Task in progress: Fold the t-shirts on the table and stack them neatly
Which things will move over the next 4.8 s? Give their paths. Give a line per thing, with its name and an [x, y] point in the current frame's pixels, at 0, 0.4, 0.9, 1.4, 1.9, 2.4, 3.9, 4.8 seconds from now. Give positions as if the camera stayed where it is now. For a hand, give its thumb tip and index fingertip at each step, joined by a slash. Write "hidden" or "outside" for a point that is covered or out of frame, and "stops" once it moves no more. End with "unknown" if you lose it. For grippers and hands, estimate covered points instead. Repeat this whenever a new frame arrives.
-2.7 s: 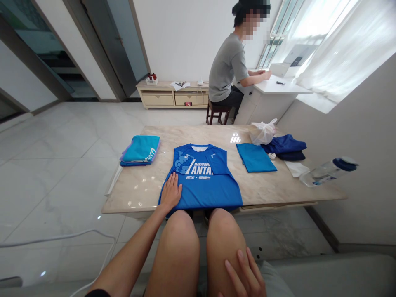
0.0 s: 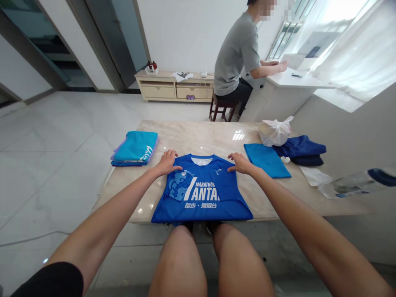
blue sleeveless marathon shirt: [202, 189] [203, 190] [202, 191] [203, 157] [203, 174] [203, 175] [202, 180] [200, 180]
left hand: [182, 168]/[178, 156] [183, 170]/[180, 162] [177, 168]/[178, 165] [177, 121]/[176, 118] [164, 189]/[174, 186] [161, 188]/[168, 187] [187, 189]/[182, 175] [260, 208]/[246, 192]
right hand: [229, 169]/[228, 160] [227, 172]/[225, 163] [228, 165]/[225, 161] [232, 117]/[229, 117] [245, 181]/[235, 178] [249, 185]/[240, 183] [221, 187]/[222, 174] [278, 215]/[272, 209]

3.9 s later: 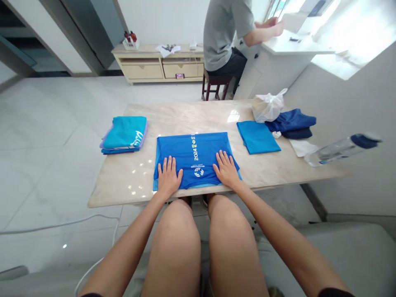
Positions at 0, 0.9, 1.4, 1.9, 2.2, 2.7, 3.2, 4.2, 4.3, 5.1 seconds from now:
blue sleeveless marathon shirt: [196, 161] [193, 160] [195, 161] [196, 162] [191, 161] [181, 165] [183, 165] [172, 163] stops
left hand: [181, 170]/[176, 158] [250, 180]/[237, 168] [242, 173]/[238, 166] unknown
right hand: [214, 166]/[215, 154] [266, 184]/[260, 180] [239, 147]/[240, 150] [229, 142]/[230, 144] [216, 132]/[218, 128] [173, 135]/[170, 133] [172, 141]/[173, 139] [182, 170]/[175, 164] [184, 171]/[178, 166] [181, 160]/[189, 160]

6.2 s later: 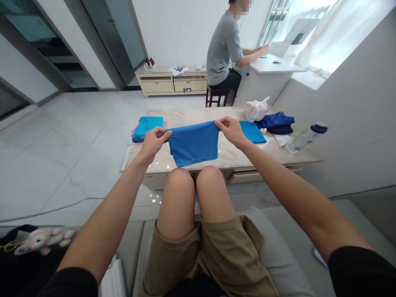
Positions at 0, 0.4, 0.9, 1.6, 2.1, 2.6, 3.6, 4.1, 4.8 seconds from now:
blue sleeveless marathon shirt: [194, 143] [195, 151] [194, 151] [192, 149] [192, 148] [171, 160] [147, 129] stops
left hand: [176, 131]/[166, 135] [182, 138]/[176, 141] [182, 154]/[177, 154] [189, 158]/[184, 160] [185, 162]/[188, 158] [151, 152]/[155, 151] [157, 160]/[162, 161] [176, 170]/[182, 170] [149, 156]/[149, 153]
right hand: [212, 120]/[217, 125] [208, 136]/[210, 137] [204, 148]/[206, 146] [197, 151]/[200, 154] [197, 150]/[196, 154] [174, 144]/[173, 146] [182, 148]/[186, 152] [208, 166]/[204, 165] [203, 151]/[202, 153]

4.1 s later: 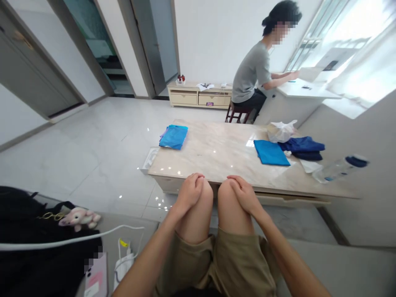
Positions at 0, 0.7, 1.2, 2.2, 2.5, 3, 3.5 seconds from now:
left hand: [200, 179]/[204, 180] [171, 161]/[171, 158] stops
right hand: [230, 180]/[224, 179] [223, 165]/[221, 167] [177, 132]/[180, 129] [171, 128]/[171, 127] [171, 123]/[173, 120] [166, 130]/[168, 128] [163, 142]/[164, 136]

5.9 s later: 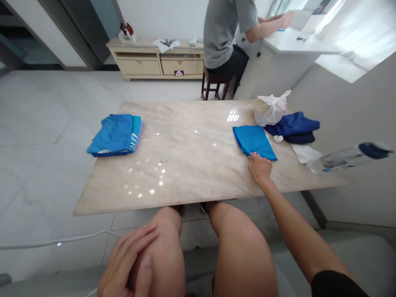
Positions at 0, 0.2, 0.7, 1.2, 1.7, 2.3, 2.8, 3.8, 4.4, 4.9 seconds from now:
blue t-shirt with small chest logos: [254, 142] [241, 152] [210, 187] [174, 167] [188, 161] [187, 173] [195, 164] hidden [193, 179] [203, 194]
right hand: [251, 157]/[251, 154] [236, 168]/[236, 166] [212, 160]/[209, 164] [186, 141]/[183, 152] [195, 142]/[200, 153] [186, 153]/[194, 161] [216, 149]/[215, 147] [227, 180]/[235, 180] unknown

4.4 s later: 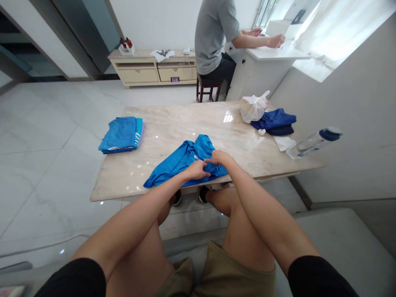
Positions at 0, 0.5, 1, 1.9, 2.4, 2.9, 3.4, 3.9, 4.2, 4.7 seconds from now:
blue t-shirt with small chest logos: [187, 163] [196, 174] [185, 163] [191, 173] [189, 169] [188, 177] [186, 168] [179, 185] [173, 185] [164, 191]
left hand: [210, 176]/[203, 173] [198, 160]/[198, 145] [173, 126]/[171, 125] [196, 165]/[197, 162] [167, 147]/[167, 147] [172, 167]/[176, 164] [155, 147]/[154, 149] [80, 134]/[64, 144] [58, 168]/[51, 165] outside

